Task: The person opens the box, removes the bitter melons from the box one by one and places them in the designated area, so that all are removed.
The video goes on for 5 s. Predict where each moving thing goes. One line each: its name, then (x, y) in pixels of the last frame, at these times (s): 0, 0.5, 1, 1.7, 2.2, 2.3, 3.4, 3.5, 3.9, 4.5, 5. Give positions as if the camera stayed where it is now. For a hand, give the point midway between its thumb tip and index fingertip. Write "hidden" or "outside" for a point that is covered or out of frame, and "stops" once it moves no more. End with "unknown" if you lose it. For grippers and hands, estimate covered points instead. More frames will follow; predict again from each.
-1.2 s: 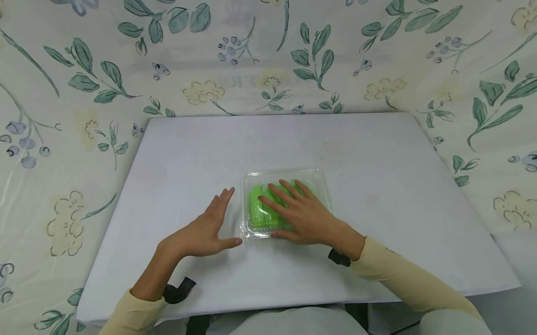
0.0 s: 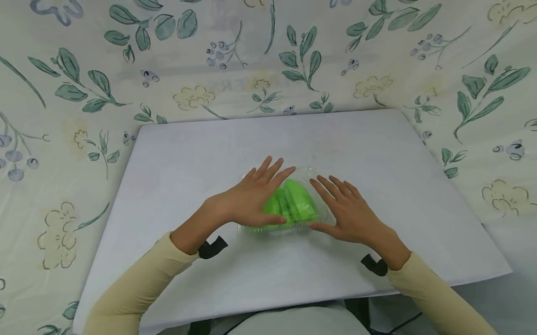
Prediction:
left hand: (284, 194) (315, 196) (319, 207) stops

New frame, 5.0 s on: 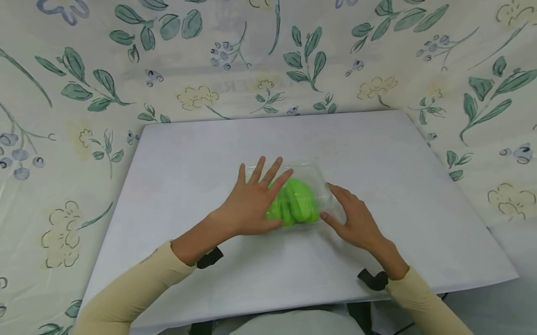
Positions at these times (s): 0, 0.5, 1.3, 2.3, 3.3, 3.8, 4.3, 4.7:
clear plastic clamshell box: (284, 198) (283, 197) (281, 193) (282, 190) (282, 182) (281, 182) (282, 188) (281, 189)
left hand: (282, 196) (250, 192) (225, 200) (240, 216) unknown
right hand: (319, 200) (320, 186) (316, 170) (316, 161) (315, 151) (313, 153) (311, 159) (310, 162)

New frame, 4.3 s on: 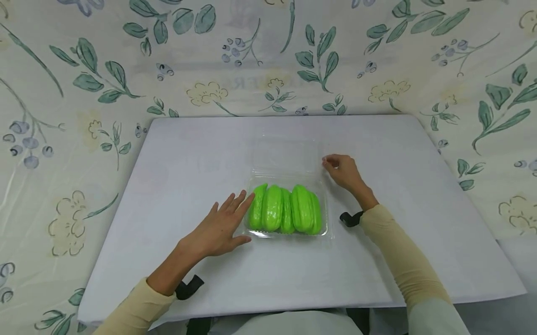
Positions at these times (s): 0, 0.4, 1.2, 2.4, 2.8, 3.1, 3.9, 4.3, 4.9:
green bitter melon: (303, 207) (303, 207) (303, 207) (300, 208) (302, 206) (302, 205) (331, 192) (344, 196) (346, 203)
right hand: (318, 161) (317, 163) (323, 158) (286, 212) (286, 214) (288, 212) (316, 198) (330, 198) (332, 203)

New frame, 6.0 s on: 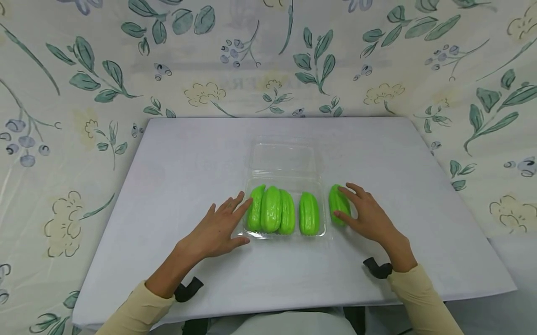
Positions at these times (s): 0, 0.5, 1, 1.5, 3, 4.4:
green bitter melon: (271, 208) (271, 208) (271, 208) (271, 208) (272, 206) (306, 198)
right hand: (331, 201) (329, 197) (312, 197) (283, 202) (260, 207) (297, 196)

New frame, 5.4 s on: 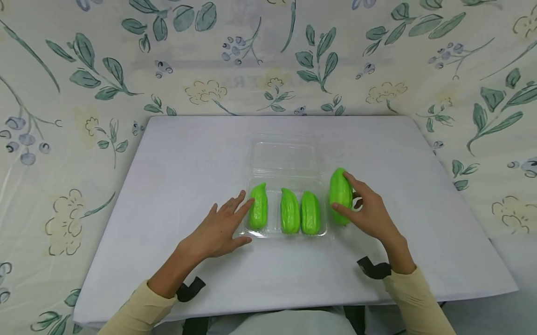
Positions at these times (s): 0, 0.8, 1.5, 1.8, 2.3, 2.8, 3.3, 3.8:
green bitter melon: (341, 195) (358, 197) (362, 203) stops
right hand: (334, 190) (350, 194) (354, 196) (351, 199) (352, 200) (348, 198) (340, 194) (321, 195)

